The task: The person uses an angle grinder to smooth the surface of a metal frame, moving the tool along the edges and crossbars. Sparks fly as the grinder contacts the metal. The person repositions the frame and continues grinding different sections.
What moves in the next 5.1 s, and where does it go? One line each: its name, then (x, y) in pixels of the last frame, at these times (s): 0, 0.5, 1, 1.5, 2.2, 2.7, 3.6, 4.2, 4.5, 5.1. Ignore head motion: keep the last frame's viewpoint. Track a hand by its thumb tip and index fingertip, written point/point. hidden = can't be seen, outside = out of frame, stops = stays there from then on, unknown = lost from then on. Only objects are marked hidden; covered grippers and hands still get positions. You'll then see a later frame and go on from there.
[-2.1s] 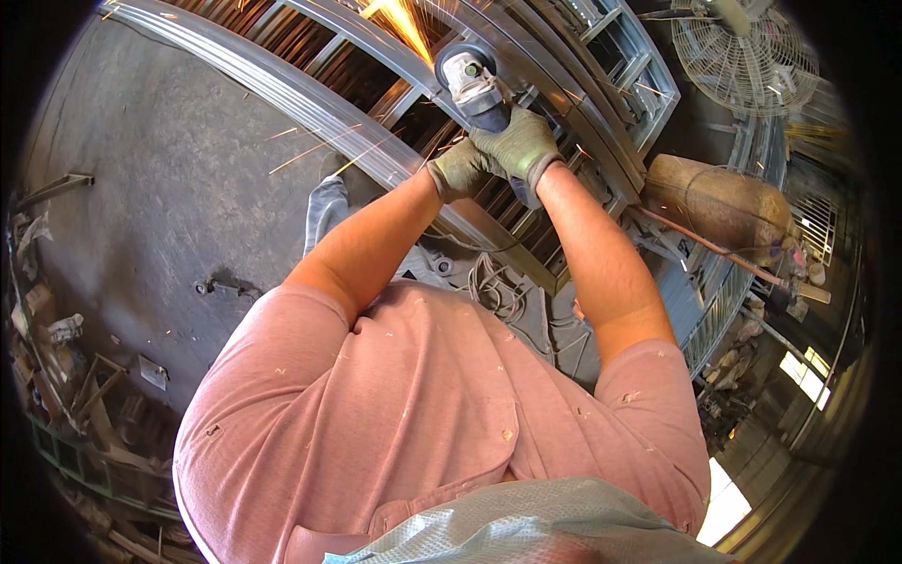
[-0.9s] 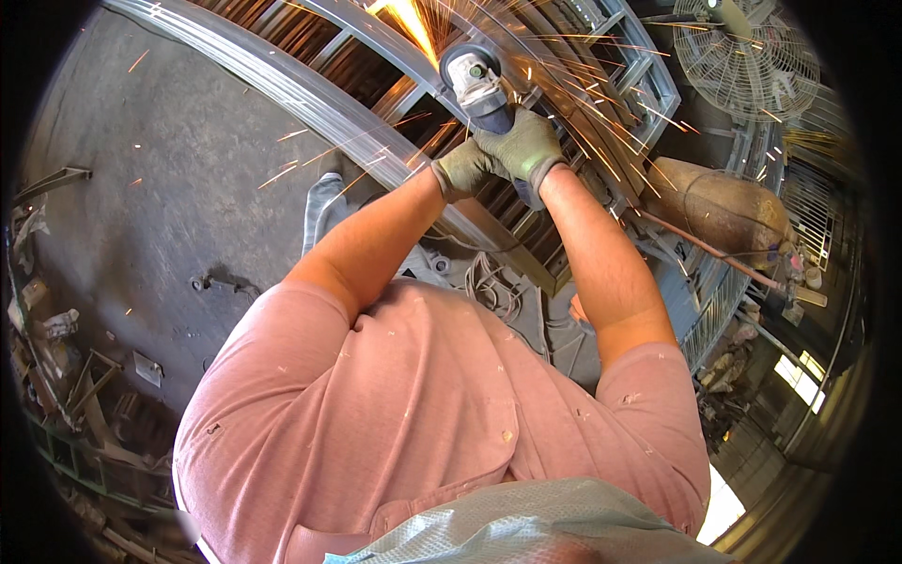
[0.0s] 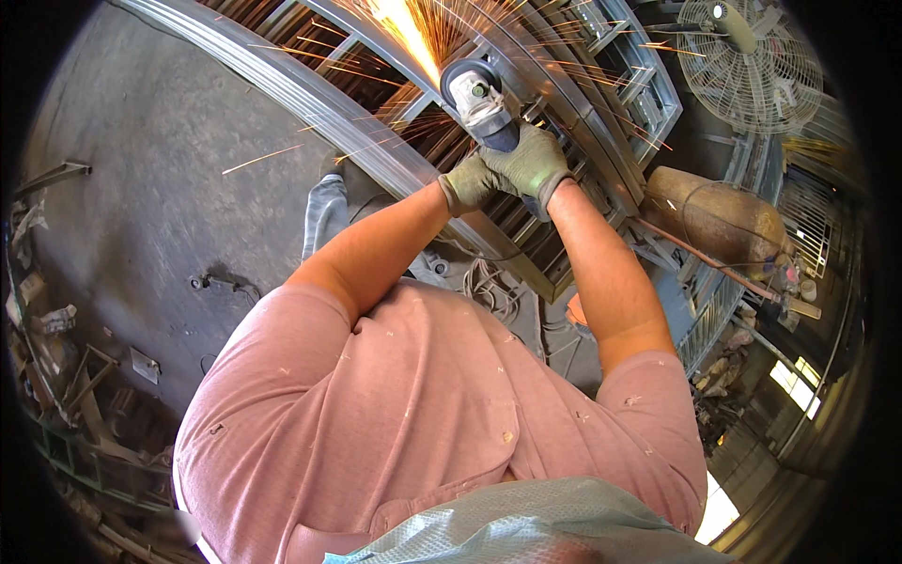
angle grinder: (495, 124) (495, 123) (501, 121) (495, 118) (487, 155) (475, 147) (484, 158) (462, 150) (465, 167) (495, 187)
left hand: (523, 188)/(530, 157) (524, 183)/(532, 158) (517, 184)/(527, 163) (518, 183)/(528, 161) (493, 224)/(503, 183) (471, 225)/(491, 197) (465, 222)/(492, 202) (445, 230)/(472, 209) (442, 237)/(468, 219) (452, 240)/(478, 212)
right hand: (482, 153)/(503, 136) (482, 147)/(502, 134) (481, 141)/(505, 132) (477, 142)/(500, 132) (465, 162)/(472, 164) (457, 146)/(465, 167) (459, 148)/(472, 178) (439, 154)/(460, 182) (436, 159)/(458, 191) (480, 189)/(479, 193)

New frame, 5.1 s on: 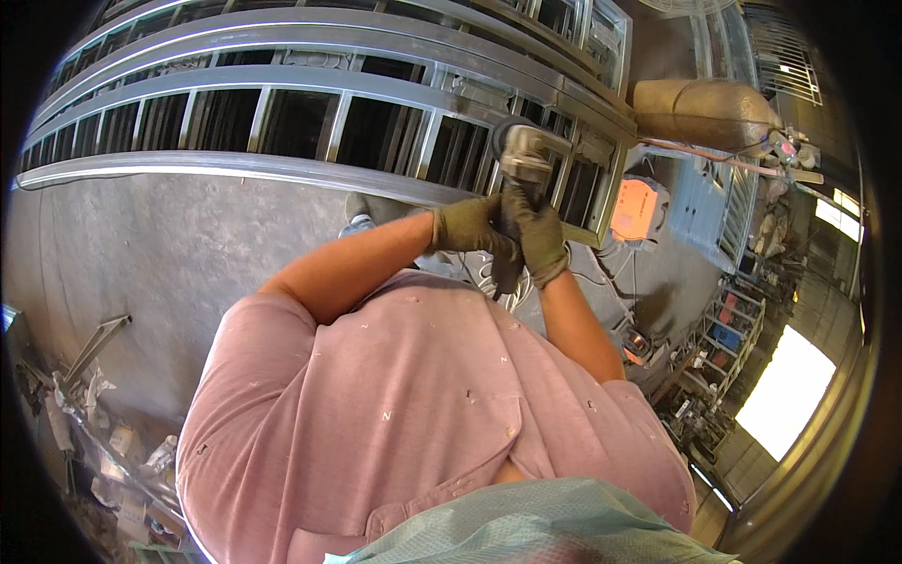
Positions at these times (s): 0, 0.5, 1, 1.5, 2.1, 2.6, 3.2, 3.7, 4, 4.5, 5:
angle grinder: (520, 186) (543, 201) (486, 168) (527, 190) (600, 276) (609, 202) (500, 124) (492, 123) stops
long square metal tube: (282, 76) (295, 84) (291, 91) (291, 89) (294, 105) (459, 190) stops
left hand: (508, 245)/(515, 211) (355, 98)/(356, 81) (349, 107)/(354, 94) (347, 111)/(353, 96) (349, 122)/(358, 104) (421, 167)/(416, 139) (539, 175)/(540, 156) (536, 171)/(538, 161) (536, 170)/(537, 157) (533, 168)/(534, 155) (538, 166)/(536, 149)
right hand: (510, 194)/(508, 193) (535, 199)/(527, 204) (466, 174)/(475, 182) (514, 192)/(512, 203) (608, 275)/(590, 273) (601, 210)/(593, 203) (489, 145)/(504, 134) (483, 147)/(498, 130) (483, 147)/(494, 132) stops

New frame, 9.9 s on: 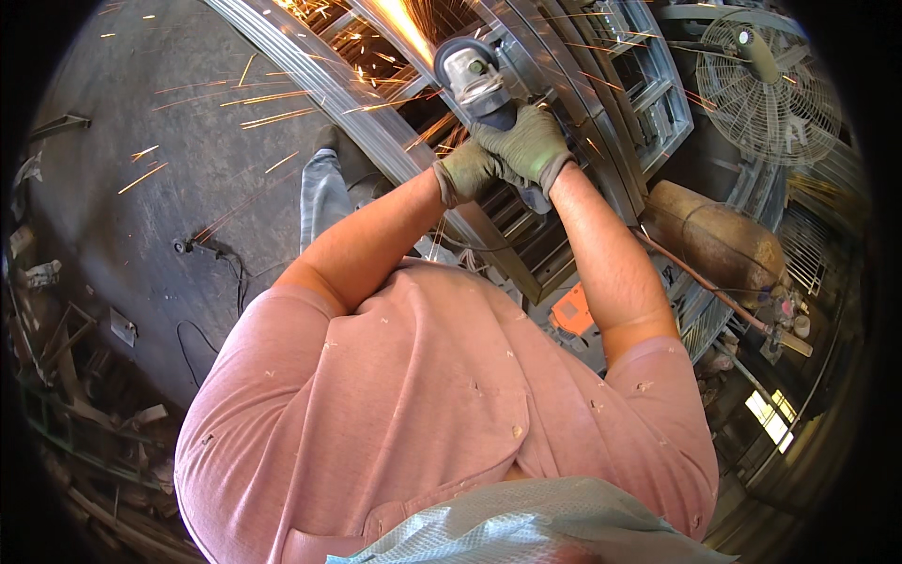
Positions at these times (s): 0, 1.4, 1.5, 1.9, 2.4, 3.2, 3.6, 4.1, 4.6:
angle grinder: (493, 110) (493, 110) (495, 108) (497, 109) (501, 107) (495, 112) (504, 108) (508, 108) (525, 147)
left hand: (521, 178)/(529, 156) (524, 178)/(532, 156) (523, 178)/(531, 156) (524, 176)/(532, 153) (525, 180)/(534, 156) (525, 181)/(533, 155) (526, 182)/(536, 155) (524, 183)/(535, 158) (535, 223)/(546, 191)
right hand: (472, 130)/(491, 120) (473, 132)/(494, 125) (474, 131)/(495, 124) (475, 132)/(495, 122) (476, 129)/(498, 123) (474, 131)/(497, 125) (476, 128)/(500, 123) (481, 120)/(506, 121) (503, 150)/(510, 155)

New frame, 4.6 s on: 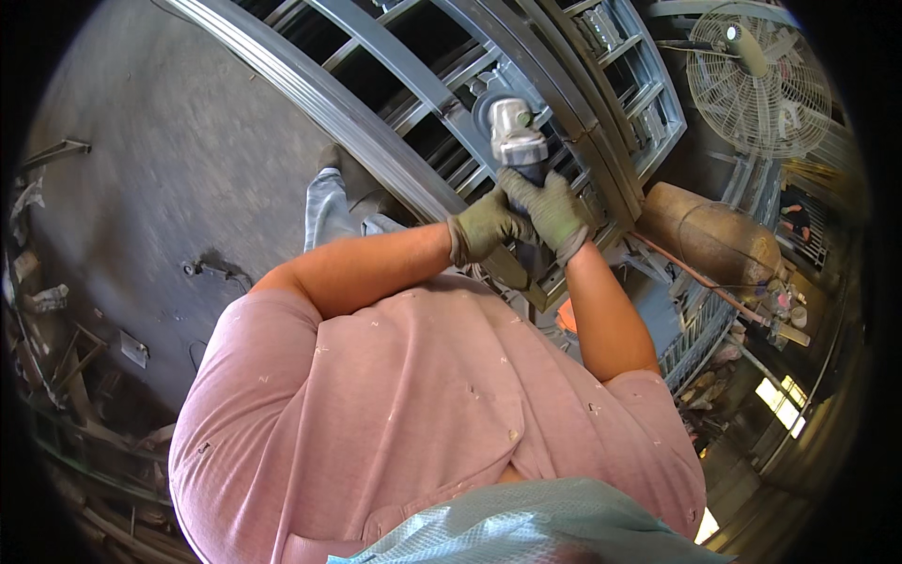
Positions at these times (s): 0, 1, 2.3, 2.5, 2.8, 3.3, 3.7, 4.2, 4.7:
angle grinder: (524, 166) (486, 166) (484, 198) (487, 196) (472, 162) (500, 148) (497, 144) stops
left hand: (537, 239)/(546, 207) (503, 235)/(514, 225) (481, 266)/(495, 252) (481, 257)/(493, 249) (474, 234)/(489, 233) (505, 224)/(517, 213) (512, 207)/(520, 195) (512, 203)/(523, 189) (510, 204)/(523, 184)
right hand: (503, 172)/(510, 174) (475, 164)/(476, 174) (472, 198)/(480, 201) (468, 191)/(475, 194) (457, 163)/(466, 169) (480, 161)/(502, 153) (476, 158)/(496, 149) (473, 154)/(493, 144) (477, 150)/(499, 148)

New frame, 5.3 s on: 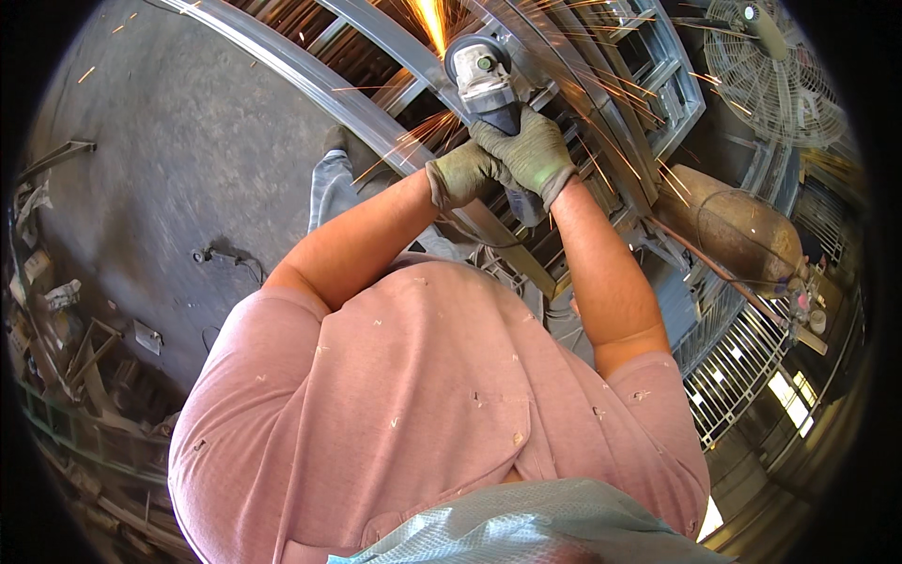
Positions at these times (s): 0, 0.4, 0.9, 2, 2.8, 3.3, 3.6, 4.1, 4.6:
angle grinder: (498, 111) (496, 117) (498, 115) (474, 142) (505, 139) (477, 104) (489, 122) (467, 95) (454, 87)
left hand: (520, 181)/(529, 159) (521, 179)/(530, 160) (523, 185)/(533, 165) (486, 233)/(496, 222) (473, 181)/(488, 178) (454, 151)/(473, 148) (457, 163)/(478, 160) (451, 146)/(469, 142) (431, 143)/(456, 131)
right hand: (470, 131)/(495, 122) (471, 137)/(493, 123) (474, 137)/(495, 120) (458, 152)/(460, 155) (492, 114)/(480, 143) (467, 82)/(467, 117) (473, 91)/(466, 124) (450, 83)/(459, 106) (442, 77)/(452, 108)

